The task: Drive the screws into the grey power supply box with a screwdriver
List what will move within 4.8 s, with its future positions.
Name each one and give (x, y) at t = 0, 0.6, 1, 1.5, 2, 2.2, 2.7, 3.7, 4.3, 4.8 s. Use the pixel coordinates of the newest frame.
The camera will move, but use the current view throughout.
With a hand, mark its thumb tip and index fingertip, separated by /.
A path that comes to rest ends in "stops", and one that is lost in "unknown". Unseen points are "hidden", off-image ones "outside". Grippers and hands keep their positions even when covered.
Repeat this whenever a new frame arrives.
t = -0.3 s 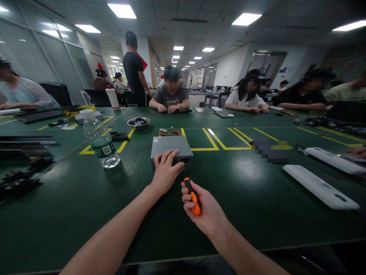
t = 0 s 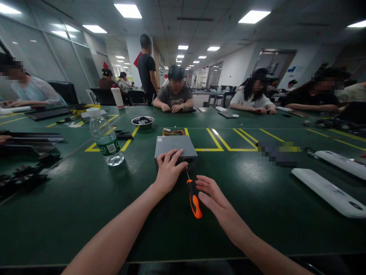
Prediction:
orange and black screwdriver: (193, 193) (197, 186) (196, 187) (196, 186) stops
left hand: (184, 166)/(187, 165) (177, 164)/(185, 153) (177, 164)/(186, 155) (178, 164)/(185, 156) (178, 164)/(185, 156) stops
right hand: (198, 196)/(194, 181) (199, 204)/(193, 201) (200, 204)/(189, 200) (199, 203)/(188, 201) (197, 198)/(191, 197) (197, 200)/(192, 197) (199, 198)/(194, 195) stops

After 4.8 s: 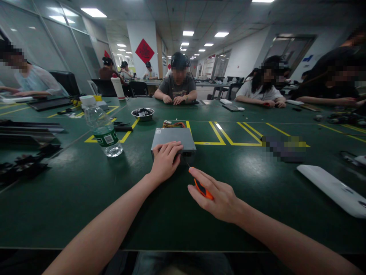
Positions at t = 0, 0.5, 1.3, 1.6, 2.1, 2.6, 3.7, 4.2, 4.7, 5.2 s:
orange and black screwdriver: (197, 180) (196, 180) (195, 181) (198, 176) (215, 176) (215, 173) (214, 173) (208, 179) stops
left hand: (179, 155)/(184, 148) (179, 155)/(184, 148) (179, 155)/(184, 148) (179, 154)/(184, 148) (179, 154)/(184, 148) (179, 154)/(184, 148) (179, 155)/(183, 148) (177, 154)/(183, 145) (161, 143)/(154, 135) (164, 144)/(156, 136)
right hand: (197, 191)/(190, 188) (195, 193)/(189, 190) (194, 193)/(189, 192) (198, 187)/(195, 185) (215, 184)/(213, 186) (215, 180)/(213, 183) (214, 181)/(212, 184) (207, 189)/(202, 190) (203, 191)/(204, 188) (200, 193)/(201, 190)

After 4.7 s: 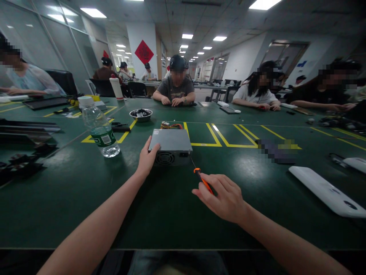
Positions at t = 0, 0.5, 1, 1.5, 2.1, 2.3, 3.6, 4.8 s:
orange and black screwdriver: (202, 178) (202, 180) (203, 180) (206, 177) (209, 176) (207, 179) (201, 187) (203, 187)
left hand: (159, 144)/(152, 136) (161, 145)/(153, 137) (167, 152)/(176, 143) (173, 156)/(179, 148) (177, 160)/(182, 148) (177, 161)/(182, 148) (176, 162)/(182, 148) (179, 167)/(191, 157)
right hand: (198, 191)/(198, 188) (195, 192)/(196, 190) (201, 193)/(195, 187) (205, 187)/(199, 184) (207, 185)/(204, 181) (209, 189)/(203, 181) (200, 175)/(193, 181) (201, 177)/(195, 181)

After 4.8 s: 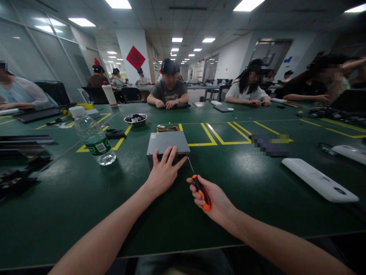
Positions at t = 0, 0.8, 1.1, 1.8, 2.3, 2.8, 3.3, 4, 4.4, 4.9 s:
orange and black screwdriver: (199, 186) (199, 186) (199, 186) (199, 186) (198, 188) (189, 190) (190, 187) (184, 189) (186, 189) (187, 189)
left hand: (175, 169)/(186, 158) (176, 169)/(187, 157) (176, 169)/(187, 157) (176, 169)/(187, 157) (176, 169)/(187, 157) (169, 161)/(174, 148) (170, 163)/(175, 150) (167, 160)/(176, 153) (167, 159)/(175, 154) (169, 161)/(176, 153)
right hand: (197, 177)/(191, 181) (197, 177)/(194, 182) (196, 177)/(193, 181) (197, 177)/(193, 181) (196, 178)/(191, 185) (187, 179)/(183, 187) (187, 177)/(183, 185) (183, 179)/(177, 184) (180, 181)/(182, 185) (182, 180)/(182, 185)

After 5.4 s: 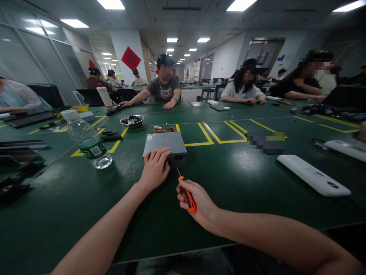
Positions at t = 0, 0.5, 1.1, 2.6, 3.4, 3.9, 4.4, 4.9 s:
left hand: (166, 163)/(173, 153) (167, 162)/(172, 152) (167, 163)/(171, 161) (170, 164)/(172, 163) (180, 167)/(180, 175) (180, 167)/(177, 175) stops

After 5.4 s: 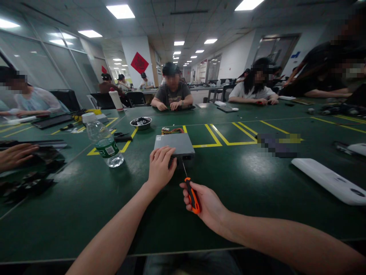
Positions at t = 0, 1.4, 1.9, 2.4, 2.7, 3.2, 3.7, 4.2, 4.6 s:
orange and black screwdriver: (191, 190) (209, 188) stops
left hand: (175, 159)/(177, 151) (178, 159)/(176, 152) (178, 159)/(177, 152) (177, 161)/(179, 152) (178, 162)/(179, 151) (182, 168)/(188, 157) (184, 171)/(193, 160) stops
right hand: (190, 183)/(183, 185) (206, 180)/(203, 185) (202, 180)/(203, 184) (202, 179)/(201, 183) (204, 179)/(198, 183) (203, 178)/(198, 184) (201, 178)/(199, 184) (202, 179)/(200, 183) (202, 179)/(202, 183)

